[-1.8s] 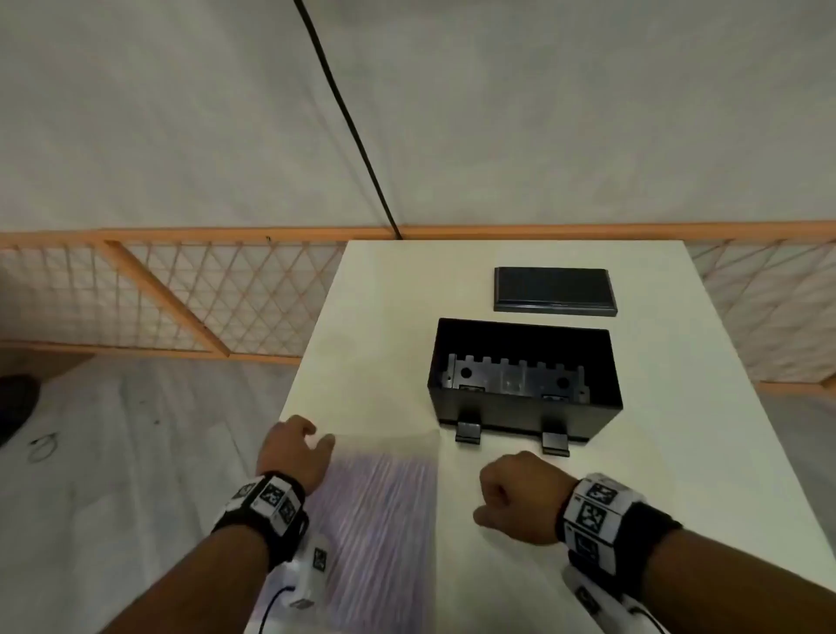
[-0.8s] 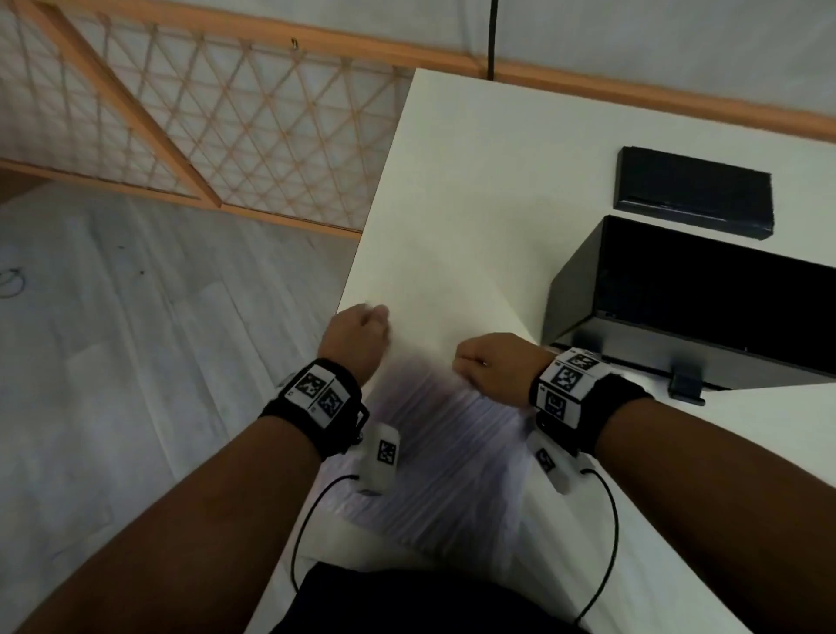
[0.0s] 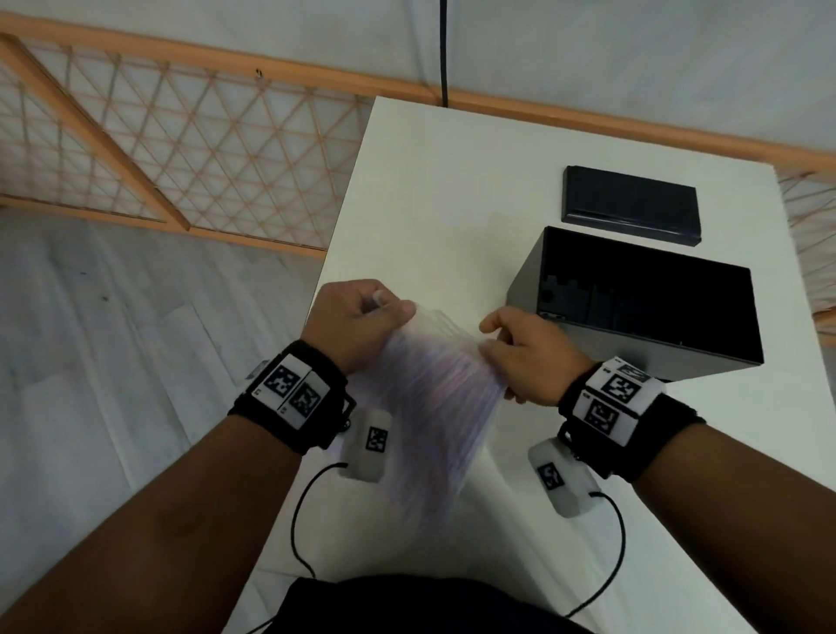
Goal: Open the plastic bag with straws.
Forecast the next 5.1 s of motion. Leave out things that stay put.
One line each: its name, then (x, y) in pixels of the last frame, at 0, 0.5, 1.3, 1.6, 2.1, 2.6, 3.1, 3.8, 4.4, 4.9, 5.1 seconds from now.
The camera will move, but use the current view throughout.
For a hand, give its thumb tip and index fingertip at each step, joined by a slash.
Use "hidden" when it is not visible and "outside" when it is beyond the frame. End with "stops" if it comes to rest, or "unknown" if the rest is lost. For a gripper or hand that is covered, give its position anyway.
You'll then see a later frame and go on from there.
clear plastic bag: (428, 405) (419, 321) (450, 271) (601, 165) (707, 165) (695, 206) (654, 219) (661, 225) (703, 229) (670, 230) (669, 226)
bunch of pink and blue striped straws: (428, 418) (422, 311) (450, 271) (604, 164) (707, 174) (694, 217) (657, 241) (664, 243) (706, 274) (669, 262) (679, 264)
left hand: (408, 304)/(388, 325) (344, 253)/(348, 279) (420, 221)/(475, 232) (637, 175)/(592, 168) (655, 268)/(621, 184) (657, 281)/(619, 204) (615, 302)/(594, 229) (654, 291)/(622, 228) (651, 216)/(630, 181) (604, 204)/(621, 221) (637, 193)/(600, 198)
right hand: (481, 339)/(481, 342) (471, 264)/(467, 287) (478, 169)/(500, 201) (595, 164)/(552, 194) (661, 248)/(693, 139) (648, 273)/(684, 179) (624, 291)/(653, 197) (609, 320)/(627, 226) (694, 211)/(692, 185) (601, 337)/(622, 239) (611, 327)/(645, 228)

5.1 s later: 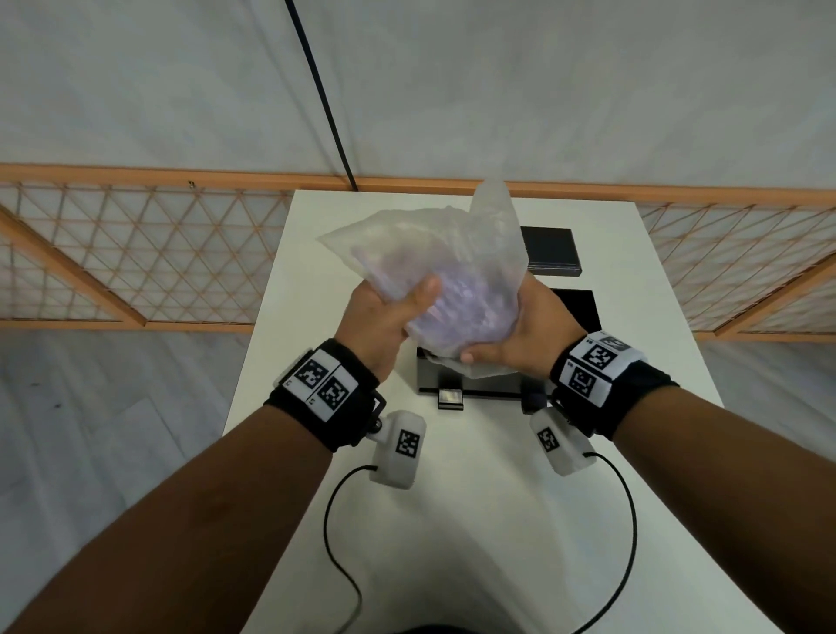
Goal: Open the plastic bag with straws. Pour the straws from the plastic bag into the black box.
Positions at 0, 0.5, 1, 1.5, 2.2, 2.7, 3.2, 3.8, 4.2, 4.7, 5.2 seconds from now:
clear plastic bag: (447, 275) (451, 285) (443, 262) (433, 240) (462, 245) (475, 238) (474, 243) (465, 242) (471, 240) (414, 200) (417, 117)
bunch of pink and blue striped straws: (460, 301) (451, 308) (454, 304) (447, 299) (457, 305) (457, 301) (457, 306) (455, 303) (459, 302) (452, 317) (452, 317)
left hand: (431, 252)/(432, 256) (371, 231)/(402, 223) (392, 207)/(397, 209) (389, 206)/(414, 207) (463, 224)/(448, 204) (448, 197)/(455, 203) (442, 198)/(452, 210) (436, 196)/(443, 207) (447, 200)/(452, 207) (359, 127)/(387, 162) (325, 63)/(403, 84)
right hand: (459, 356)/(477, 273) (478, 254)/(482, 258) (484, 186)/(486, 197) (479, 148)/(493, 166) (508, 219)/(543, 229) (518, 270)/(519, 264) (508, 308)/(510, 316) (511, 324)/(506, 321) (542, 298)/(540, 298) (525, 237)/(527, 235) (405, 198)/(421, 128)

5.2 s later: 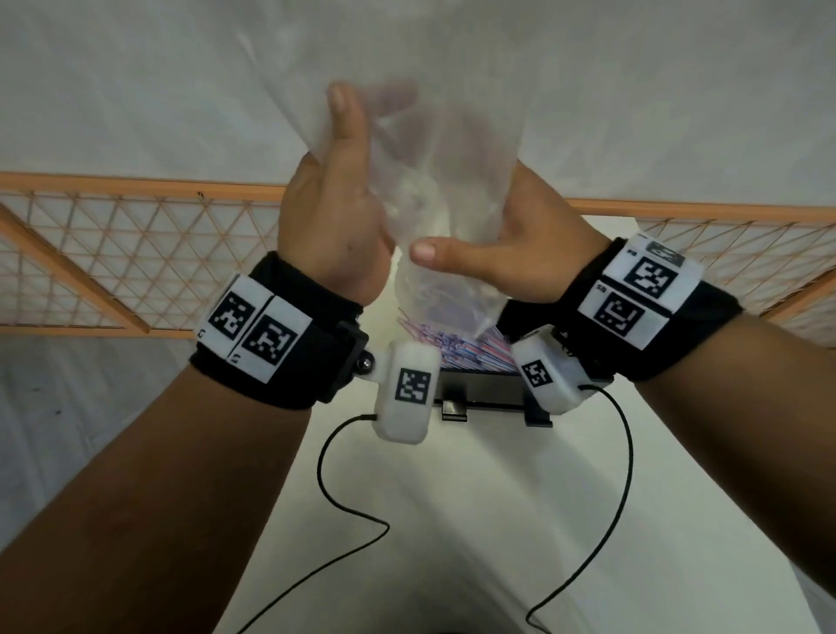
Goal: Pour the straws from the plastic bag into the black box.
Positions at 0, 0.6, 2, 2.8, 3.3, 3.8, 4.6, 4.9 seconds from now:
clear plastic bag: (431, 144) (420, 229) (398, 353) (374, 371) stops
bunch of pink and blue striped straws: (455, 340) (455, 340) (455, 340) (462, 312) (462, 310) (466, 299) (448, 306) (451, 308)
left hand: (344, 91)/(417, 110) (421, 257)/(407, 193) (441, 369)/(415, 382) (463, 324)/(428, 352) (487, 336)/(440, 345) (467, 322)/(448, 332) (457, 321)/(432, 338) (451, 319)/(441, 340)
right hand: (417, 217)/(432, 150) (413, 262)/(405, 255) (519, 378)/(535, 379) (492, 363)/(517, 373) (488, 375)/(506, 374) (490, 361)/(485, 333) (493, 360)/(497, 342) (499, 326)/(501, 316)

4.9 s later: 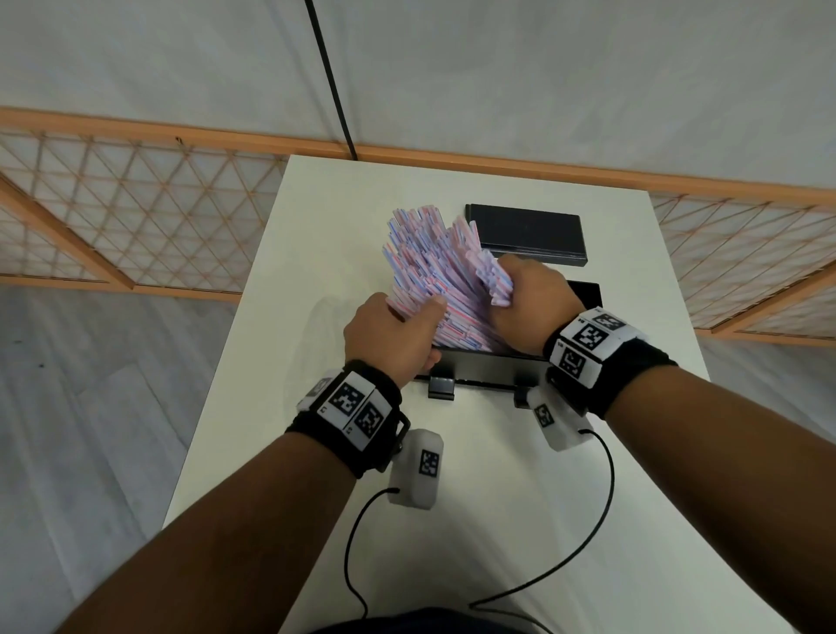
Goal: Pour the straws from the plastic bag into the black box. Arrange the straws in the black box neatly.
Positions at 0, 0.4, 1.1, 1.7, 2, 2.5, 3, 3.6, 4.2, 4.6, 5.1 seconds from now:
bunch of pink and blue striped straws: (441, 281) (446, 283) (451, 281) (457, 287) (455, 288) (453, 299) (451, 289) (459, 306) stops
left hand: (443, 292)/(431, 315) (439, 299)/(431, 325) (450, 304)/(455, 331) (417, 278)/(368, 293) (445, 291)/(426, 328) (475, 329)/(456, 349) (474, 319)/(479, 335) (416, 282)/(363, 268) (435, 303)/(408, 333) stops
right hand: (495, 303)/(498, 292) (499, 322)/(543, 311) (481, 344)/(479, 330) (499, 353)/(539, 361) (510, 374)/(520, 373) (478, 371)/(512, 366) (480, 360)/(482, 344) (538, 355)/(564, 360) (583, 296)/(590, 296) (563, 249)/(564, 247) (557, 337)/(582, 331)

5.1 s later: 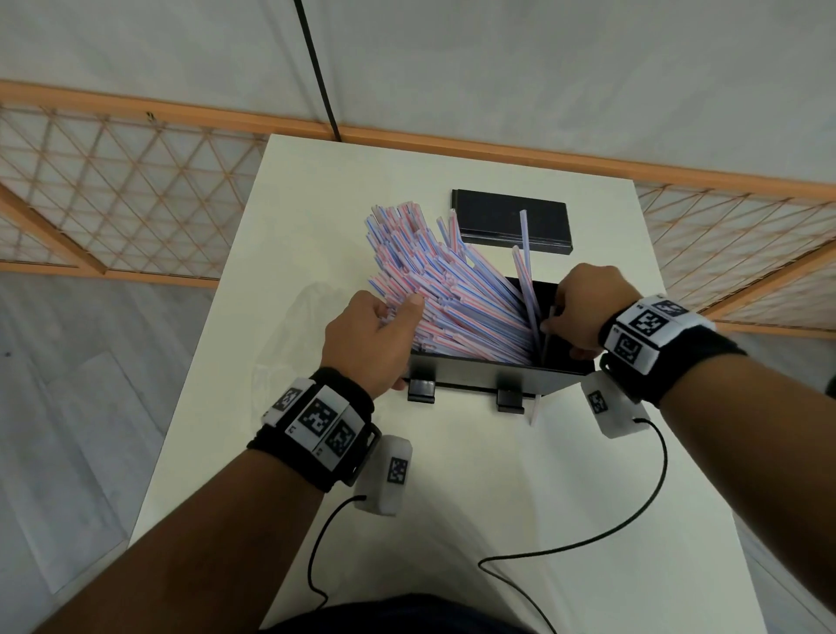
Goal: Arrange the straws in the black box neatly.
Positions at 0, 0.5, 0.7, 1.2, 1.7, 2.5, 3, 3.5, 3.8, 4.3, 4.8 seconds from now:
bunch of pink and blue striped straws: (441, 292) (440, 291) (441, 291) (436, 283) (437, 281) (436, 281) (432, 276) (442, 289) (443, 284) stops
left hand: (418, 290)/(394, 320) (418, 291)/(395, 322) (424, 293)/(397, 320) (431, 290)/(409, 332) (434, 291)/(424, 328) (425, 283)/(406, 323) (420, 286)/(418, 313) (394, 282)/(387, 322) (427, 292)/(407, 326) (403, 269)/(390, 289) (435, 312)/(387, 284)
right hand: (542, 324)/(567, 318) (555, 251)/(559, 263) (537, 223)/(545, 230) (474, 363)/(502, 361) (468, 349)/(486, 336) (471, 341)/(502, 299) (475, 311)/(483, 289) (472, 368)/(482, 366) (455, 358)/(491, 375) (438, 358)/(465, 356) (431, 360)/(450, 339)

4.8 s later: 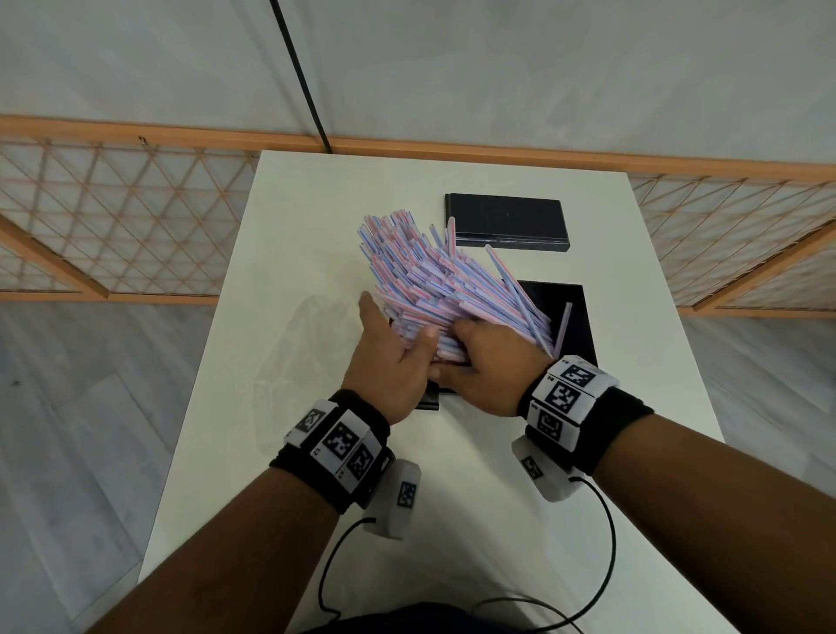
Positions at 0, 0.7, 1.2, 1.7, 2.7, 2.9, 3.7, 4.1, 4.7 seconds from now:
left hand: (433, 320)/(384, 295) (423, 335)/(398, 317) (416, 328)/(393, 318) (403, 306)/(395, 319) (415, 312)/(404, 334) (406, 313)/(388, 325) (388, 272)/(402, 291) (405, 277)/(400, 282) (436, 299)/(406, 292)
right hand: (431, 369)/(449, 346) (574, 312)/(557, 316) (569, 315)/(577, 310) (532, 243)/(535, 239) (513, 296)/(512, 300) (510, 294)/(536, 291) (450, 372)/(475, 373) (435, 371)/(462, 367) (426, 367)/(433, 369)

